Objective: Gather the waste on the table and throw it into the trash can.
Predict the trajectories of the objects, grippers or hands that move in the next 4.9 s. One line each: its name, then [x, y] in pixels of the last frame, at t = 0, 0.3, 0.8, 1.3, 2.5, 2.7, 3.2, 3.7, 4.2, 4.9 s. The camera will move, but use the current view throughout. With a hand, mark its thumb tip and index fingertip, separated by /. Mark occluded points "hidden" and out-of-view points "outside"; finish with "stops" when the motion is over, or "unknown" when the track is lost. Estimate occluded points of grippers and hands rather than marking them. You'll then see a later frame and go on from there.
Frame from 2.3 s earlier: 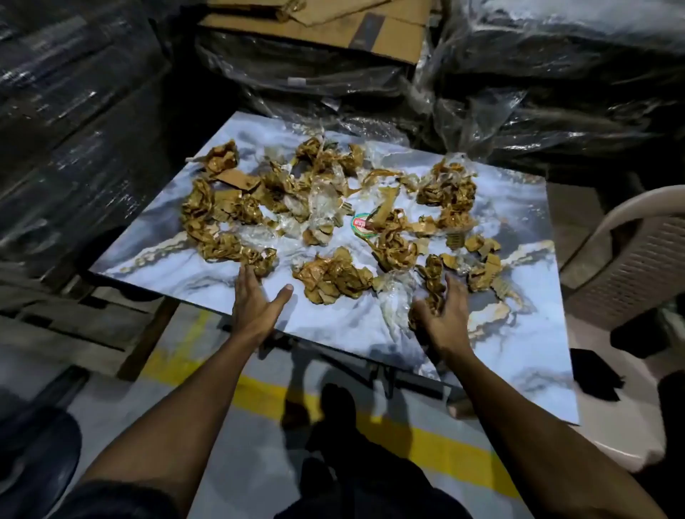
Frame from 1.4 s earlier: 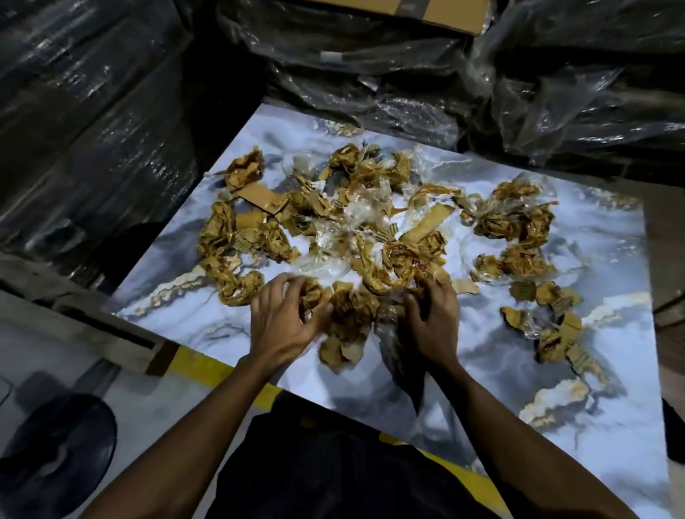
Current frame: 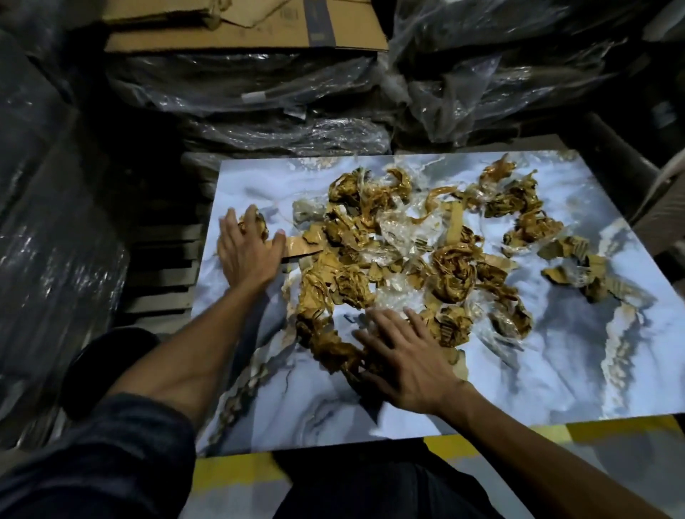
bunch of crumpled brown tape and cardboard scraps: [348, 316] [348, 309] [362, 309] [424, 310] [442, 323] [441, 324] [439, 328] [427, 320] [444, 328] [441, 312]
left hand: [280, 232]/[252, 209] [295, 239]/[279, 221] [324, 257]/[300, 235] [335, 269]/[306, 255] [375, 298]/[337, 276] [385, 302]/[344, 280] [411, 320]/[367, 296] [315, 283]/[288, 272] [393, 313]/[350, 300] [454, 299]/[403, 293]
right hand: [363, 369]/[359, 328] [367, 367]/[366, 326] [373, 344]/[374, 317] [561, 237]/[573, 219] [578, 283]/[573, 283] [543, 286]/[530, 275] [502, 310]/[514, 293] [537, 270]/[541, 250] [517, 298]/[511, 277] [466, 297]/[456, 280]

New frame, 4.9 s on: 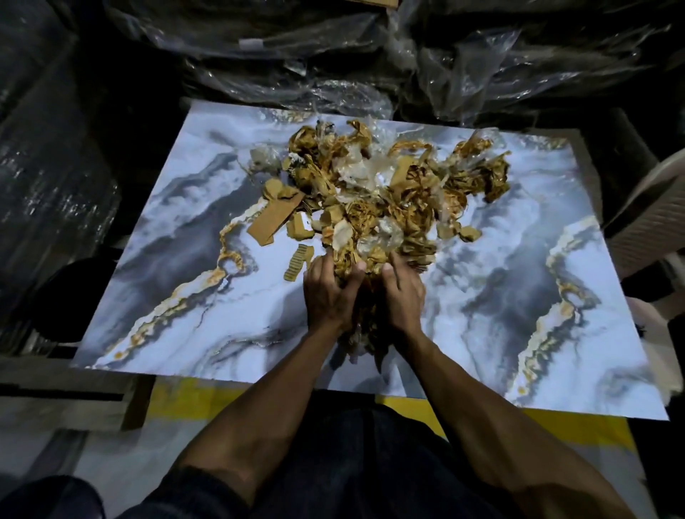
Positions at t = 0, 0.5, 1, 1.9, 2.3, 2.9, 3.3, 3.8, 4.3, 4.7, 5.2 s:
bunch of crumpled brown tape and cardboard scraps: [364, 276] [349, 264] [321, 257] [228, 215] [125, 211] [5, 247] [75, 294] [98, 309] [111, 309] stops
left hand: [365, 260]/[334, 252] [343, 256]/[331, 251] [304, 242]/[292, 229] [206, 202]/[193, 196] [90, 197]/[76, 190] outside [42, 276]/[50, 286] [48, 277]/[65, 296] [44, 288]/[52, 288] [3, 247]/[14, 244] [57, 220]/[64, 210]
right hand: [389, 264]/[391, 249] [356, 261]/[352, 260] [323, 249]/[331, 231] [231, 207]/[225, 197] [110, 193]/[106, 186] outside [44, 271]/[48, 278] [78, 272]/[100, 287] [76, 273]/[94, 270] [32, 232]/[49, 219] [124, 229]/[137, 212]

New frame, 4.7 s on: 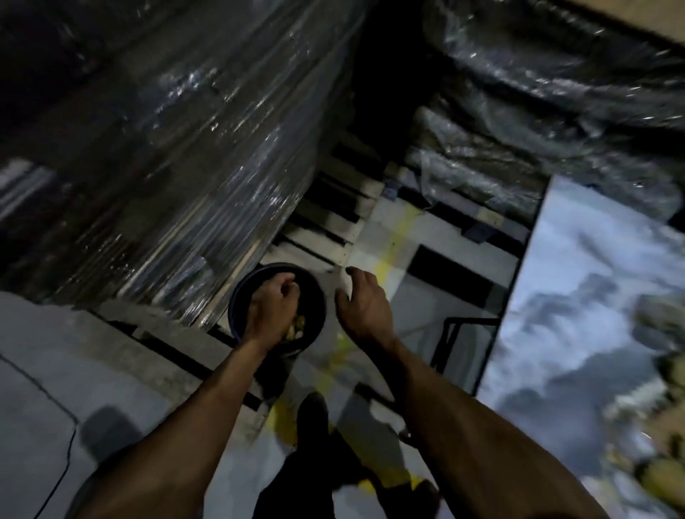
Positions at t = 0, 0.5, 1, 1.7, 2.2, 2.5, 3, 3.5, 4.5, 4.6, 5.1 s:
left hand: [294, 284]/[294, 275] [525, 403]/[510, 370] outside/[672, 471] outside/[682, 372] outside outside outside outside outside outside outside
right hand: [340, 287]/[348, 267] [616, 458]/[601, 409] outside outside outside outside outside outside outside outside outside

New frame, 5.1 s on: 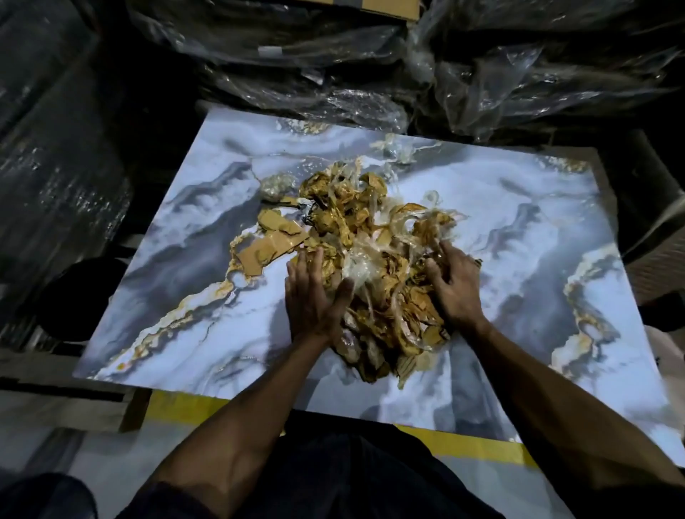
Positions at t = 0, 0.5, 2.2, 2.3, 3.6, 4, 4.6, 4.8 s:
bunch of brown tape and clear plastic wrap: [383, 291] [381, 270] hidden hidden hidden [93, 296] stops
left hand: [349, 277]/[318, 246] [355, 243]/[360, 249] unknown
right hand: [432, 256]/[440, 240] [392, 245]/[398, 232] unknown

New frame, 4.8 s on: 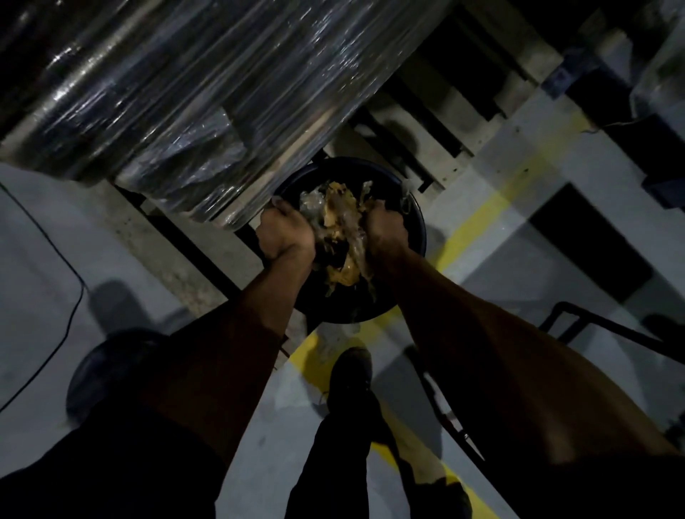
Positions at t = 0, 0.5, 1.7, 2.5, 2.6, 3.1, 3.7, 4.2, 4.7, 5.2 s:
left hand: [273, 197]/[278, 212] [301, 214]/[305, 220] unknown
right hand: [379, 199]/[376, 217] [414, 189]/[396, 197] unknown

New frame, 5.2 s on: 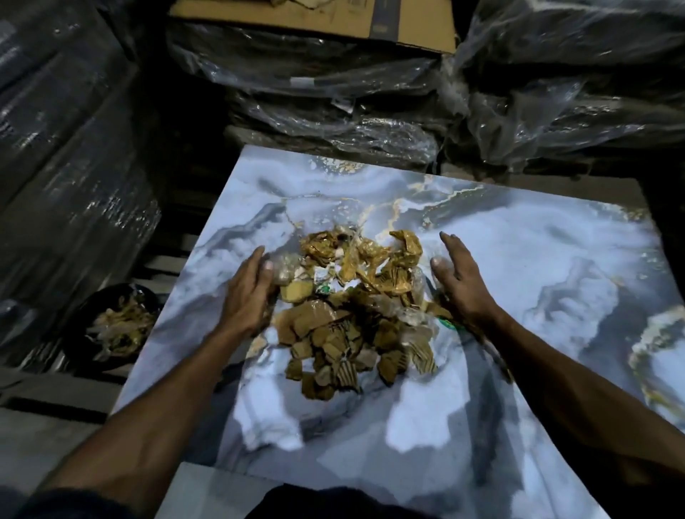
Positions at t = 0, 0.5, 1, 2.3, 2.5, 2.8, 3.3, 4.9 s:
bunch of cardboard bits, plastic and long tape strip: [353, 310] [361, 311] [356, 314] [357, 300] [351, 287] [331, 284] [265, 288] [120, 326]
left hand: [271, 262]/[264, 248] [330, 272]/[316, 252] [319, 346]/[291, 317] [337, 264]/[336, 256] [327, 258]/[328, 244] [291, 264]/[297, 242] [190, 268]/[200, 250] [110, 304]/[118, 307]
right hand: [434, 259]/[440, 236] [393, 269]/[402, 247] [390, 248]/[387, 228] [368, 260]/[358, 253] [358, 253]/[345, 244] [328, 255]/[320, 239] [231, 258]/[215, 248] [78, 293]/[89, 293]

